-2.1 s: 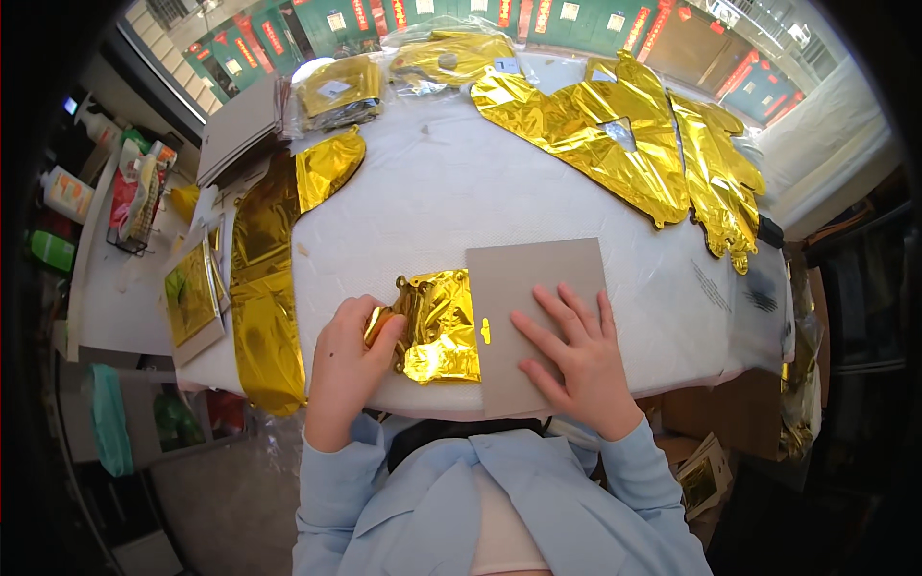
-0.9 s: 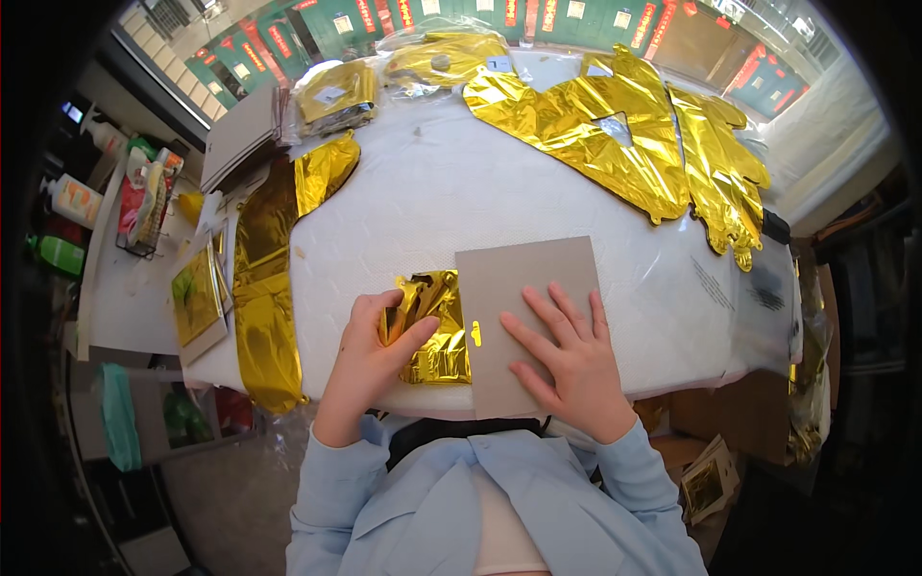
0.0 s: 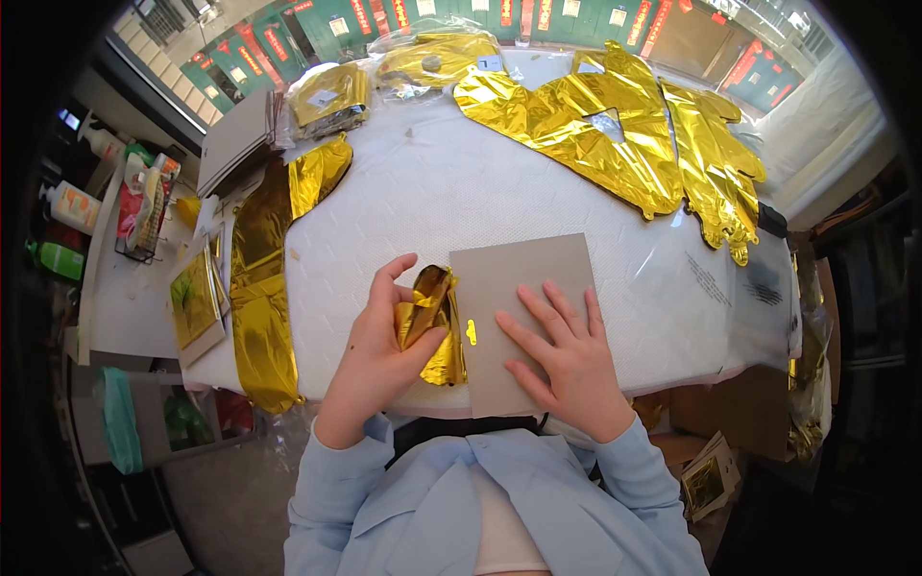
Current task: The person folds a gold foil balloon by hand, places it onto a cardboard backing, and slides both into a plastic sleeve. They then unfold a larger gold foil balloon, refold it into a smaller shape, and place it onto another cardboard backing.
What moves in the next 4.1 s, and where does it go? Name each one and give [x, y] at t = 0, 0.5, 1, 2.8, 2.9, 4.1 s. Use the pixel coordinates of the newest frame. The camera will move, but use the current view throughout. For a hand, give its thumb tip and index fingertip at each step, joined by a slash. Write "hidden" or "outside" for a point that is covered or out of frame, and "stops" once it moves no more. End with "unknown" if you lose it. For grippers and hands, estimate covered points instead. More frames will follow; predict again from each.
small folded gold foil balloon: [436, 324] [444, 315] [502, 318] [514, 317] stops
gray cardboard backing with hang slot: [524, 327] [524, 327] [522, 326] [671, 273] stops
left hand: [441, 335]/[416, 259] [441, 343]/[438, 285] [495, 352]/[478, 288] [502, 351]/[484, 280] stops
right hand: [514, 364]/[503, 318] [514, 364]/[505, 320] [520, 369]/[520, 331] [590, 376]/[571, 355] [568, 377]/[552, 353] [515, 408]/[511, 323]

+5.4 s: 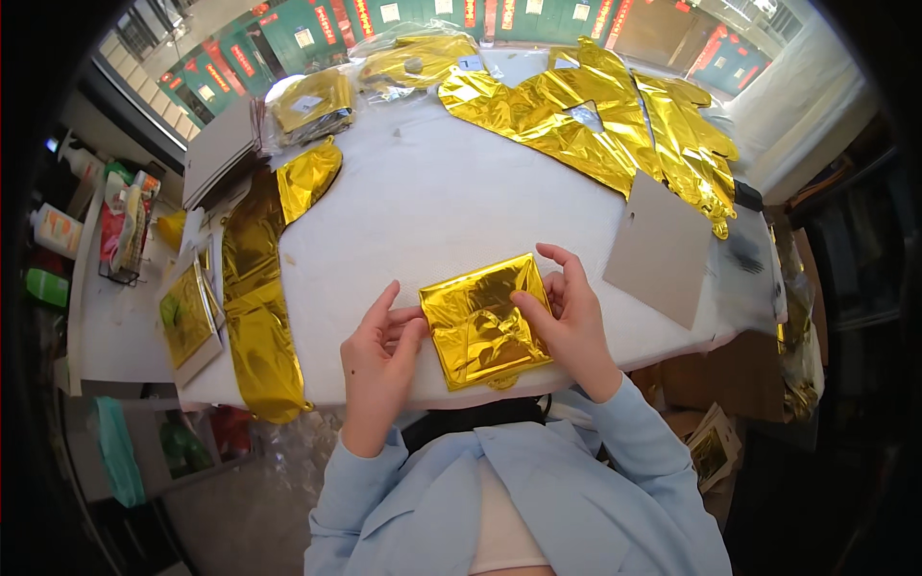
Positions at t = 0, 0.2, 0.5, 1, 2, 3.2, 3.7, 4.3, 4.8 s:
small folded gold foil balloon: [488, 321] [482, 324] [487, 326] [482, 327] [468, 332] [487, 327] [475, 327] [477, 323] [471, 342]
gray cardboard backing with hang slot: [658, 251] [658, 251] [658, 251] [658, 251] [658, 251] [658, 251] [658, 251] [609, 262] [608, 262]
left hand: [415, 324]/[402, 291] [422, 327]/[407, 275] [464, 343]/[447, 282] [464, 347]/[444, 284] [404, 333]/[378, 284] [464, 347]/[437, 284] [467, 347]/[433, 286] [454, 344]/[423, 275] [427, 360]/[407, 319]
right hand: [517, 299]/[533, 256] [514, 298]/[531, 257] [538, 290]/[544, 250] [531, 317]/[538, 289] [487, 328]/[486, 265] [474, 338]/[477, 273] [489, 325]/[506, 259] [573, 336]/[574, 306] [534, 341]/[544, 303]

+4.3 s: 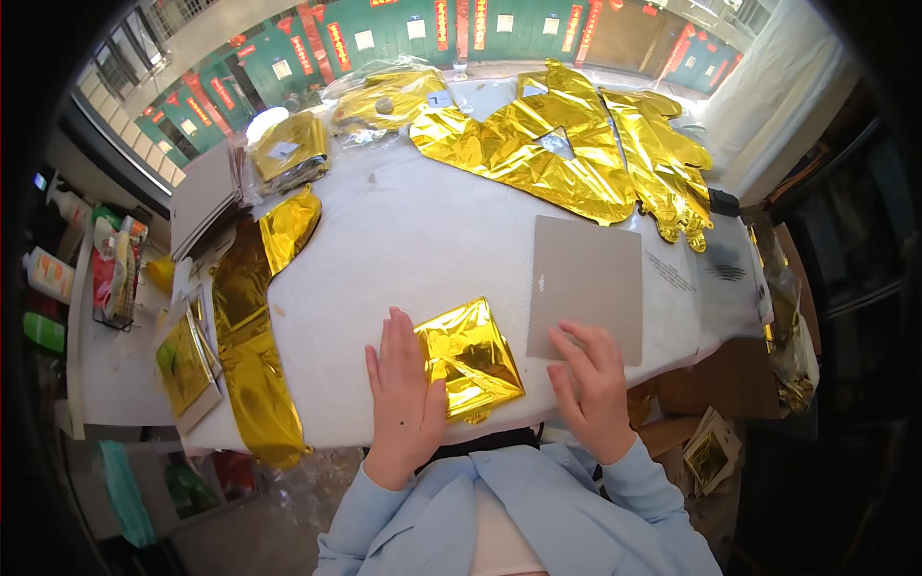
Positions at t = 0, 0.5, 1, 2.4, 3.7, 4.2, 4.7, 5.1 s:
small folded gold foil balloon: [462, 361] [457, 380] [474, 380] [612, 328] [525, 337] [477, 347] stops
gray cardboard backing with hang slot: [586, 291] [585, 291] [585, 291] [473, 333] stops
left hand: [441, 383]/[406, 320] [417, 399]/[394, 362] [436, 405]/[412, 353] [430, 335]/[431, 299] [432, 343]/[435, 330] [476, 350]/[446, 295] [478, 353]/[469, 288] [403, 351]/[423, 287]
right hand: [556, 366]/[555, 337] [518, 374]/[525, 337] [520, 395]/[514, 340] [640, 342]/[637, 319] [561, 341]/[551, 325] [518, 348]/[526, 331] [532, 343]/[535, 302] [499, 363]/[480, 310]

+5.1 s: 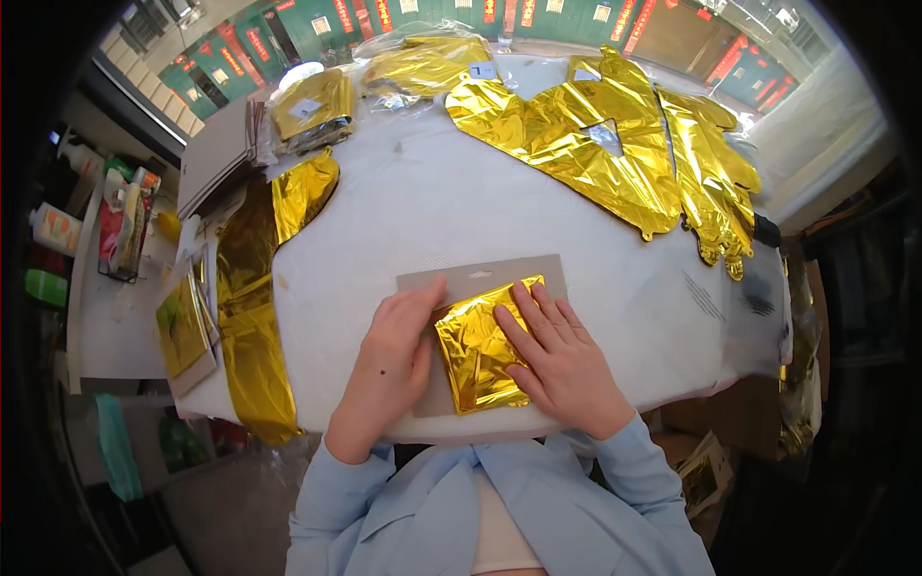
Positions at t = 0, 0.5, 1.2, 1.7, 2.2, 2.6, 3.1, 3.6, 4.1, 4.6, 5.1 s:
left hand: [410, 341]/[440, 277] [437, 319]/[451, 276] [418, 315]/[445, 309] [490, 356]/[461, 290] [485, 358]/[465, 288] [471, 357]/[494, 311] [475, 359]/[497, 304] [475, 358]/[497, 301] [477, 352]/[488, 294] [506, 378]/[485, 311] [506, 423]/[503, 354]

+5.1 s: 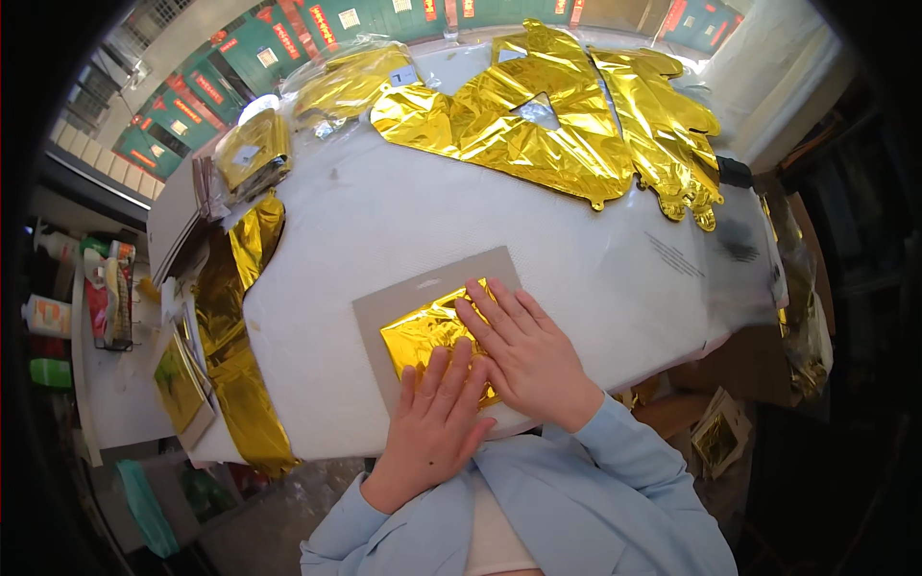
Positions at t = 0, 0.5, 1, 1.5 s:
gray cardboard backing with hang slot: [452, 340] [448, 359] stops
left hand: [489, 422]/[470, 356] [460, 428]/[433, 360] [456, 425]/[433, 360] [455, 422]/[434, 358]
right hand: [478, 356]/[461, 302] [477, 378]/[468, 318] [523, 349]/[504, 296] [407, 319]/[436, 303]

